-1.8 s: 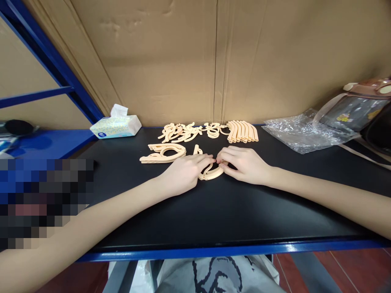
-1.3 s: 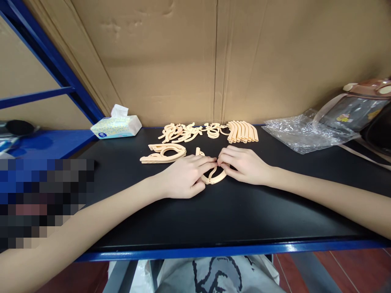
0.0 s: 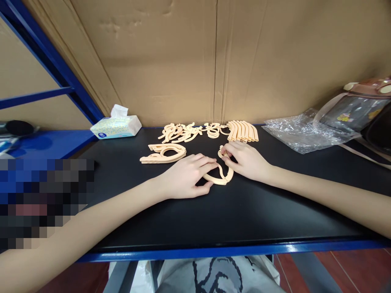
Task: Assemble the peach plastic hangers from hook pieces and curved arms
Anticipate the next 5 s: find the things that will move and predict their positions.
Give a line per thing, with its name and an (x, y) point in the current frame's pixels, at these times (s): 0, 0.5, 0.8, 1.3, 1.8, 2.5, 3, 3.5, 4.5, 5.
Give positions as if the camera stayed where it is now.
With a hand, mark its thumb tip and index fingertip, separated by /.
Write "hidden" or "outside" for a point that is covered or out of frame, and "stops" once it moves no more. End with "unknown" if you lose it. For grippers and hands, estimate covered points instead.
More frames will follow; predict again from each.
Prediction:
folding peach plastic hanger: (219, 173) (219, 172) (217, 171) (214, 171) (212, 172) (209, 167) (209, 167) (208, 168) (200, 157) (168, 141)
left hand: (212, 183)/(219, 168) (213, 185)/(223, 170) (215, 185)/(223, 170) (217, 183)/(220, 168) (218, 189)/(219, 164) (218, 183)/(211, 157) (214, 181)/(214, 159) (213, 182)/(219, 161) (209, 170)/(209, 146) (173, 150)/(173, 132)
right hand: (223, 156)/(224, 158) (221, 160)/(222, 160) (221, 162)/(220, 161) (222, 164)/(219, 162) (223, 166)/(216, 158) (221, 159)/(221, 161) (221, 160)/(225, 165) (222, 153)/(230, 164) (226, 143)/(225, 156) (224, 147)/(224, 158)

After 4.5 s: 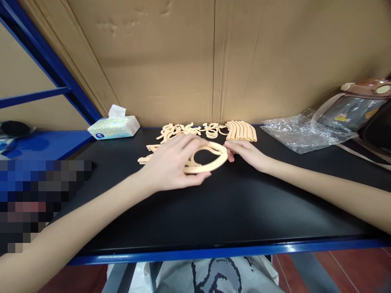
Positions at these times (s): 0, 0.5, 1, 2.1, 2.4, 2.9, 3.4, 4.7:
folding peach plastic hanger: (199, 158) (166, 142) (166, 149) stops
left hand: (207, 171)/(207, 146) (171, 151)/(172, 133) (169, 159)/(173, 143) unknown
right hand: (224, 143)/(224, 156) (223, 147)/(223, 159) (221, 150)/(222, 160) (220, 154)/(221, 161) stops

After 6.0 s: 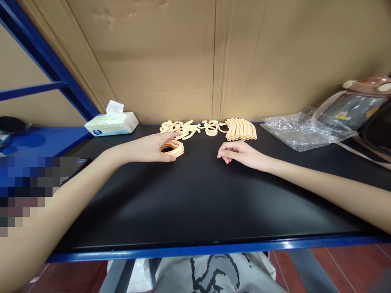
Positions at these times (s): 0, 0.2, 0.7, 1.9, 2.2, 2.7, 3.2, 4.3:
left hand: (176, 158)/(181, 134) (176, 157)/(181, 134) (169, 162)/(172, 134) (150, 160)/(160, 136) (149, 161)/(160, 136) (149, 160)/(160, 137) (149, 159)/(156, 141) (148, 161)/(155, 143)

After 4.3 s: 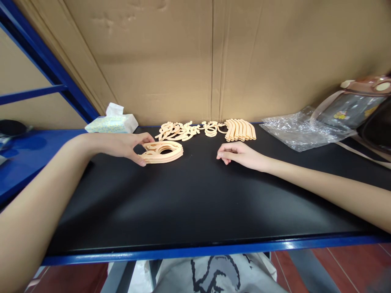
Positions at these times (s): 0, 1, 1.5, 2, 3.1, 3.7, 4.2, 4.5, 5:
left hand: (147, 163)/(154, 145) (144, 163)/(156, 141) (147, 164)/(154, 136) (166, 131)/(162, 131) (175, 123)/(170, 125) (212, 152)/(212, 146) (217, 165)/(220, 159) stops
right hand: (218, 155)/(220, 161) (218, 155)/(219, 161) (218, 155)/(219, 161) (218, 155)/(219, 161) (218, 155)/(219, 161) (221, 148)/(222, 154) (239, 125)/(239, 125) (249, 122)/(255, 120) (242, 126)/(253, 122)

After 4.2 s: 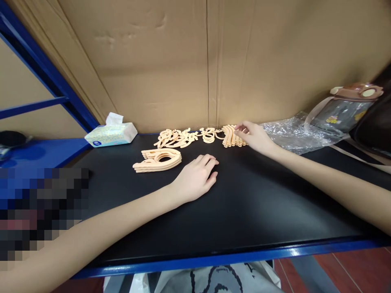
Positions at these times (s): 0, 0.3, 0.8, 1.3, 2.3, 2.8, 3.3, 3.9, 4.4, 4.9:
pair of curved peach hanger arms: hidden (247, 134) (246, 134) (249, 134) (218, 149) (217, 166) (217, 169) (222, 172) (224, 177) (222, 181)
left hand: (216, 173)/(218, 166) (216, 172)/(219, 166) (215, 173)/(219, 165) (216, 174)/(219, 166) (210, 165)/(212, 158) (214, 169)/(210, 165) (215, 172)/(209, 167) (219, 176)/(214, 168) (216, 178)/(213, 177) (217, 186)/(213, 179)
right hand: (236, 131)/(236, 132) (246, 128)/(251, 126) (239, 133)/(250, 128) (247, 134)/(251, 129) (227, 159)/(220, 149) (225, 172)/(219, 166) (226, 174)/(219, 169) (221, 159)/(219, 166) stops

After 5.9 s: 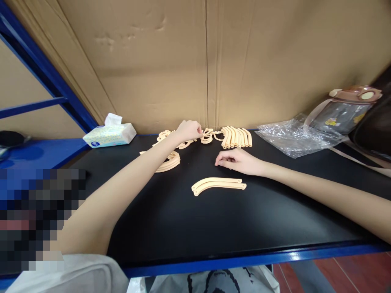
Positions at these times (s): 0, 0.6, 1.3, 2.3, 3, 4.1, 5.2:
peach plastic hook piece: (205, 133) (207, 132) (207, 131) (205, 171) (205, 174) (201, 174) (201, 174)
left hand: (201, 136)/(200, 136) (207, 135)/(200, 139) (199, 136)/(199, 136) (199, 174)/(196, 176) (200, 177)/(202, 177) (168, 137)/(168, 141) (164, 142)/(164, 148)
right hand: (219, 163)/(217, 167) (218, 163)/(218, 168) (220, 160)/(214, 147) (217, 165)/(216, 166) stops

